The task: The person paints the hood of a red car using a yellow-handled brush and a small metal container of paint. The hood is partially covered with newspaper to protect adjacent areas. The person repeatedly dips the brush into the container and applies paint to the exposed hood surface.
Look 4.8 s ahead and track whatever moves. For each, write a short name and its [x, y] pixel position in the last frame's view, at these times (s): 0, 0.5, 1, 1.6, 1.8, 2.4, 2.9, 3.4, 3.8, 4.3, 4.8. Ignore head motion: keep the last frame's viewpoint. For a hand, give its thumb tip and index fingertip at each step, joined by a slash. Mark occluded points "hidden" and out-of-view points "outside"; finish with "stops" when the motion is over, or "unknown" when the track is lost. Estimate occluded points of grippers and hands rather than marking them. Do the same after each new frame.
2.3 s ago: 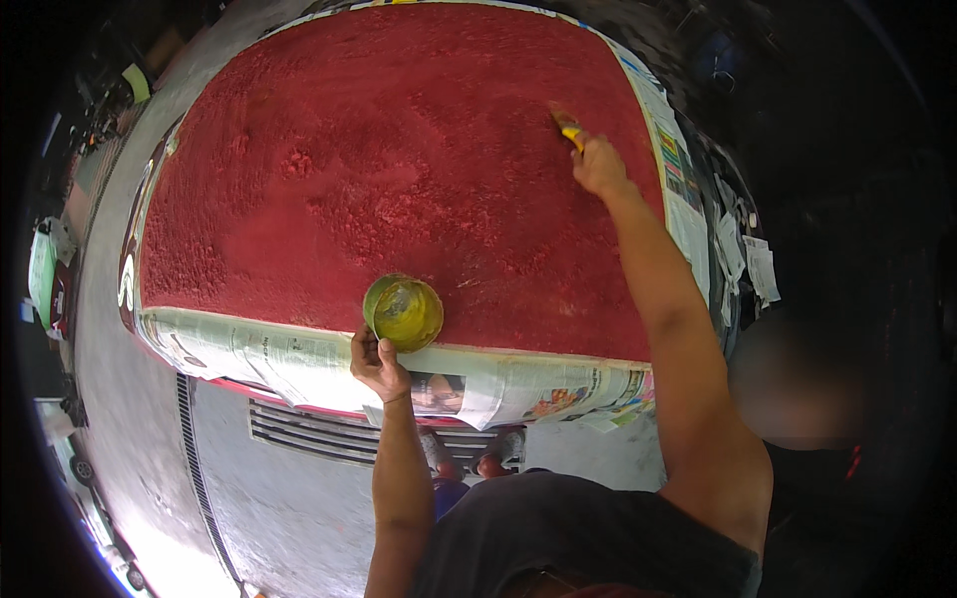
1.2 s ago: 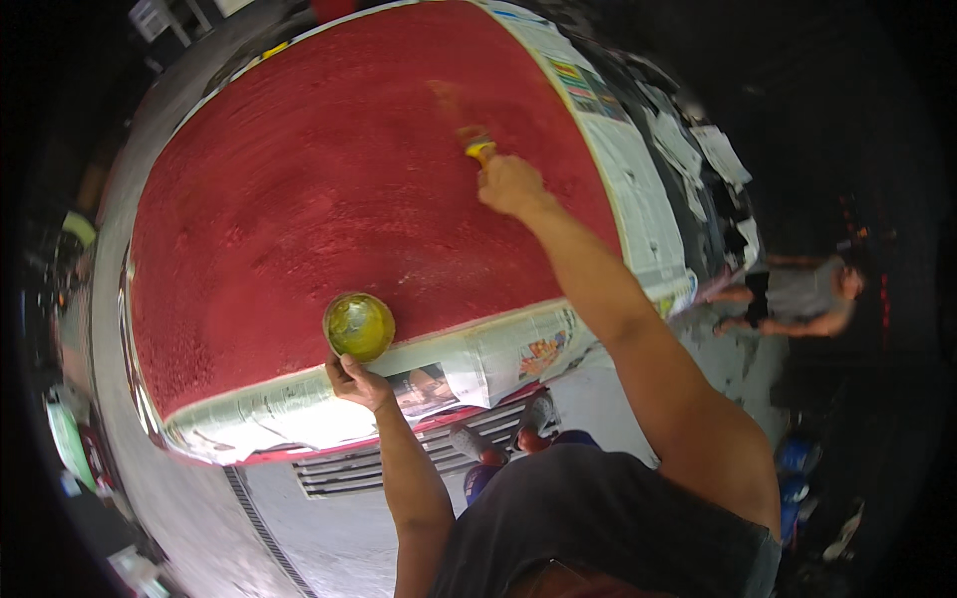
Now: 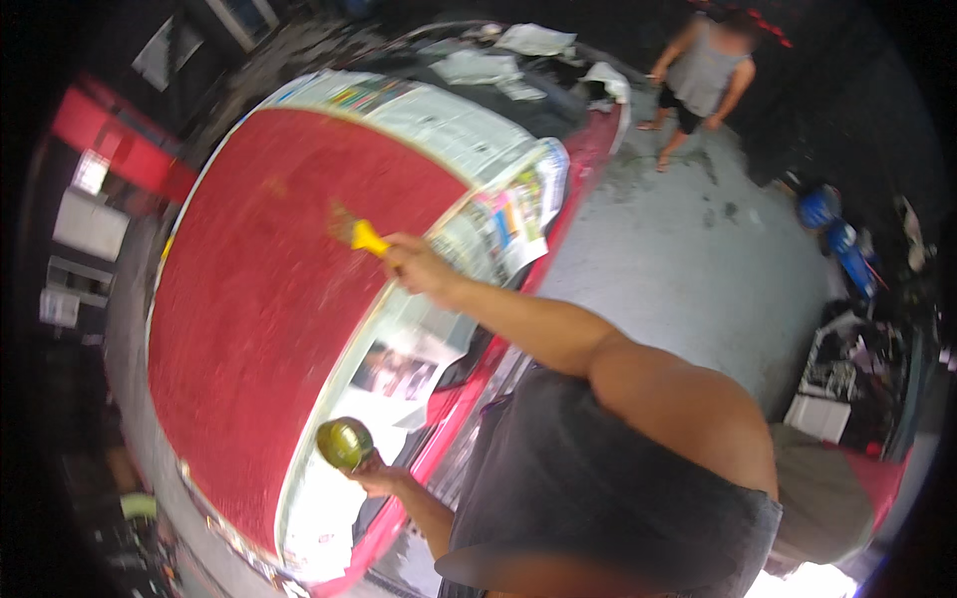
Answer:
yellow-handled paintbrush: [366, 238] [380, 289] [392, 275] [389, 310] [379, 319] [404, 288] [412, 245] [423, 235] [412, 239] [405, 250] [403, 246]
small green metal paint can: [345, 444] [351, 439] [359, 426] [365, 441] [370, 449] [374, 446] [369, 405] [375, 405] [370, 411] stops
left hand: [338, 468]/[351, 454] [345, 470]/[352, 455] [348, 451]/[356, 438] [359, 469]/[367, 457] [364, 478]/[371, 463] [367, 473]/[371, 457] [360, 434]/[361, 421] [366, 434]/[369, 420] [362, 439]/[372, 422] stops
right hand: [386, 253]/[375, 251] [406, 297]/[393, 298] [415, 288]/[403, 287] [414, 319]/[402, 320] [407, 324]/[393, 326] [425, 300]/[415, 299] [439, 253]/[432, 260] [446, 242]/[440, 252] [434, 246]/[429, 256] [427, 256]/[422, 266] [426, 253]/[418, 262]

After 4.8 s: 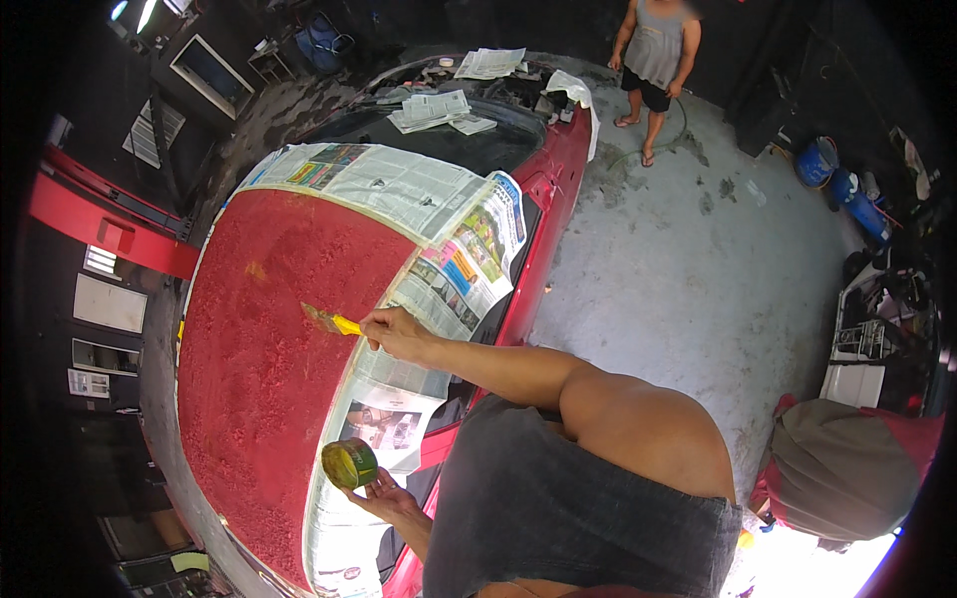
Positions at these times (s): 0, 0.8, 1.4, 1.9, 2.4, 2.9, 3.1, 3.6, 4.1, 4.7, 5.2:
yellow-handled paintbrush: [342, 324] [343, 323] [343, 322] [333, 320] [335, 319] [335, 318] [335, 318] [329, 315] [330, 312] [344, 299] [334, 310]
small green metal paint can: [350, 463] [357, 467] [355, 468] [356, 476] [359, 479] [359, 477] [359, 477] [356, 476] [354, 473] [363, 466] [374, 486]
left hand: [342, 488]/[356, 471] [351, 493]/[363, 472] [351, 494]/[364, 477] [353, 502]/[366, 484] [357, 504]/[371, 485] [356, 502]/[370, 485] [355, 503]/[368, 485] [354, 502]/[369, 485] [352, 501]/[367, 481] [373, 496]/[383, 478] [381, 510]/[392, 489]
right hand: [362, 328]/[359, 335] [363, 328]/[360, 335] [365, 327]/[361, 336] [353, 322]/[351, 332] [354, 322]/[350, 329] [352, 319]/[349, 327] [352, 320]/[348, 328] [347, 316]/[346, 327] [347, 313]/[343, 321] [363, 293]/[359, 299] [352, 300]/[348, 307]

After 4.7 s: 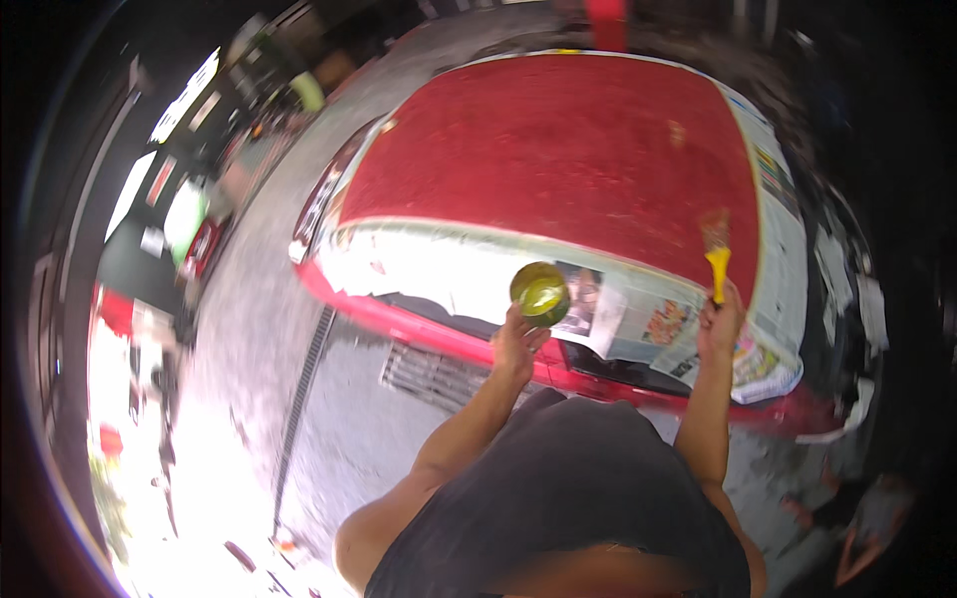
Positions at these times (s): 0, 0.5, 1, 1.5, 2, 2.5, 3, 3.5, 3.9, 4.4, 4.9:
small green metal paint can: [540, 293] [524, 308] [532, 305] [532, 309] [533, 311] [534, 315] [536, 319] [535, 321] [528, 322] [518, 319] [477, 341]
left hand: [513, 309]/[526, 312] [501, 321]/[519, 325] [508, 317]/[522, 318] [507, 321]/[522, 323] [511, 325]/[525, 327] [513, 328]/[525, 331] [515, 331]/[524, 332] [513, 335]/[523, 334] [507, 338]/[517, 337] [495, 337]/[509, 337] [458, 361]/[474, 359]

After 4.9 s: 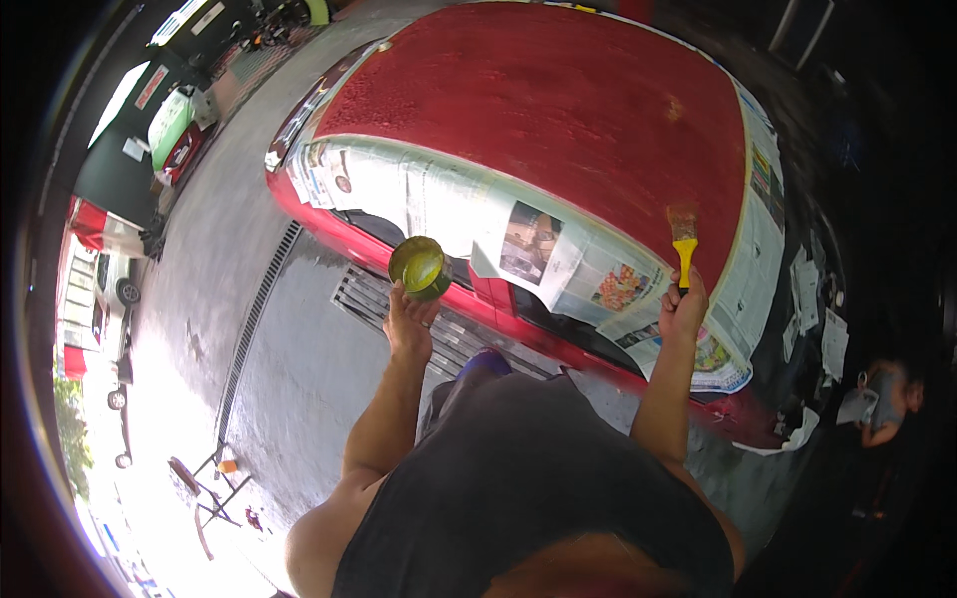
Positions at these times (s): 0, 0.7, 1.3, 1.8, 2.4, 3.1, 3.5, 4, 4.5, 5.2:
yellow-handled paintbrush: [685, 250] [630, 178] [533, 126] outside [510, 53] [459, 73] [457, 75] [434, 63] [407, 51] [348, 85]
small green metal paint can: [420, 268] [334, 287] [273, 353] [287, 378] [236, 319] [242, 223] [255, 189] [251, 185] [255, 185] [274, 148]
left hand: [396, 284]/[415, 286] [317, 307]/[334, 303] [264, 373]/[277, 367] [288, 397]/[296, 394] [232, 333]/[241, 332] [232, 236]/[243, 237] [245, 201]/[256, 202] [242, 193]/[253, 198] [247, 192]/[259, 198] [260, 153]/[271, 158]
right hand: [694, 269]/[688, 261] [644, 197]/[631, 194] [545, 138]/[531, 137] outside [514, 61]/[509, 63] [464, 80]/[460, 84] [457, 79]/[457, 84] [434, 66]/[436, 67] [403, 57]/[410, 56] [344, 92]/[350, 91]

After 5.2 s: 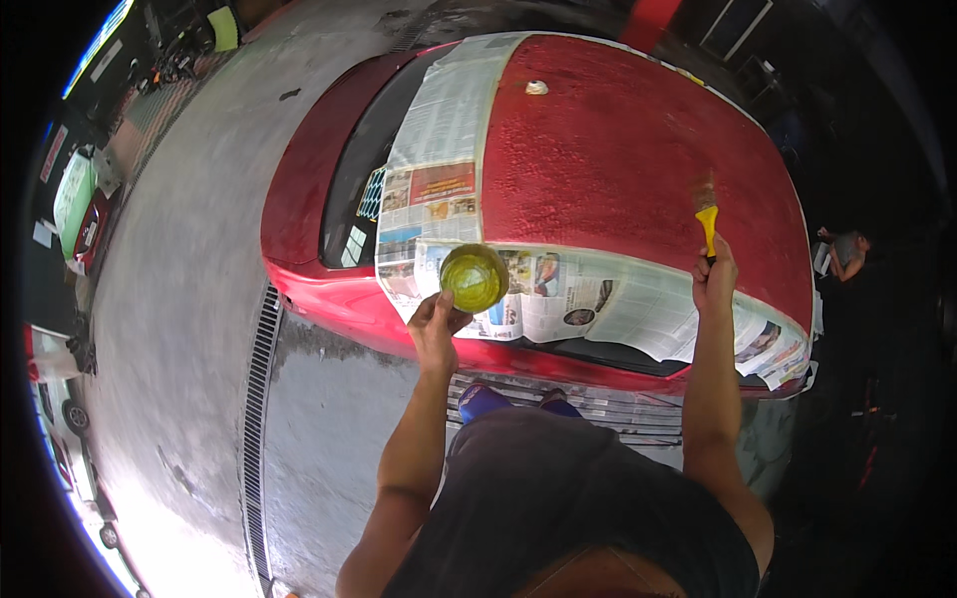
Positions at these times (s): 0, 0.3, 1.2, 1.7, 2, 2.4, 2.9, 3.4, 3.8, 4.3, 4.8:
yellow-handled paintbrush: [707, 218] [702, 231] [621, 253] [643, 219] [647, 125] [613, 103] [604, 102] [585, 92] [569, 66] [571, 59] [542, 69]
small green metal paint can: [474, 278] [528, 230] [600, 238] [508, 207] [476, 218] [471, 225] [476, 224] stops
left hand: [445, 294]/[452, 295] [506, 237]/[505, 241] [597, 238]/[579, 238] [494, 218]/[493, 223] [463, 232]/[460, 234] [461, 240]/[459, 240] [466, 239]/[459, 241] [471, 239]/[459, 241] stops
right hand: [719, 236]/[711, 230] [717, 253]/[713, 246] [633, 272]/[630, 264] [656, 239]/[654, 231] [657, 144]/[656, 139] [623, 110]/[623, 107] [621, 114]/[615, 102] [601, 94]/[597, 84] [582, 72]/[582, 68] [582, 57]/[582, 58] [554, 65]/[555, 63]

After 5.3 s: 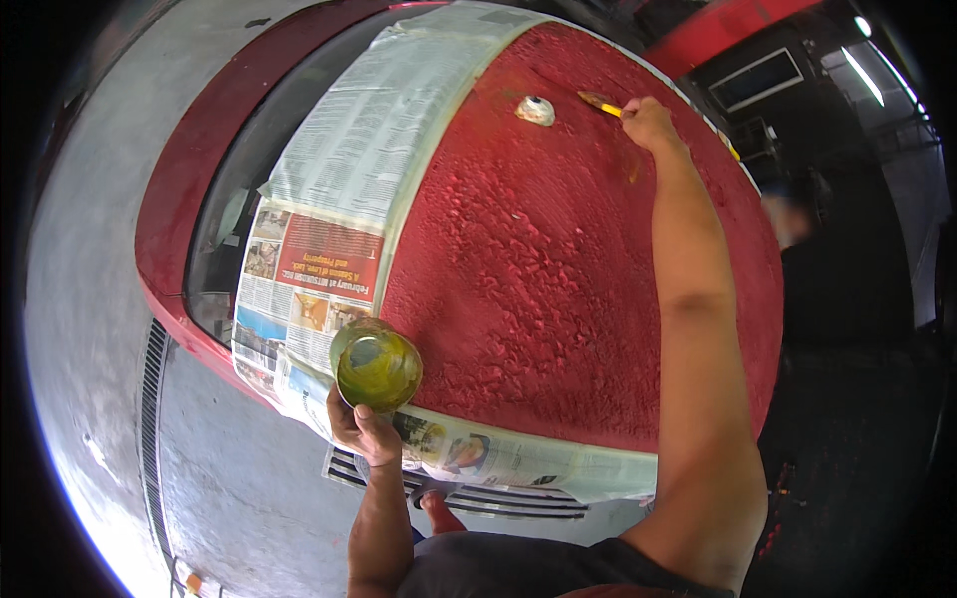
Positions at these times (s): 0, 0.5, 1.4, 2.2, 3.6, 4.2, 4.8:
yellow-handled paintbrush: [607, 108] [667, 222] [677, 186] [605, 99] [741, 465] [762, 494] [742, 534]
small green metal paint can: [377, 365] [374, 365] [374, 360] [377, 361] [376, 348] [293, 489] [269, 502]
left hand: [360, 410]/[344, 375] [356, 407]/[343, 373] [355, 406]/[346, 371] [355, 406]/[344, 370] [348, 385]/[352, 362] [268, 518]/[287, 496] [248, 527]/[263, 505]
right hand: [631, 108]/[632, 108] [694, 224]/[690, 223] [690, 184]/[694, 182] [624, 103]/[625, 101] [739, 491]/[737, 480] [753, 521]/[754, 506] [732, 562]/[736, 543]

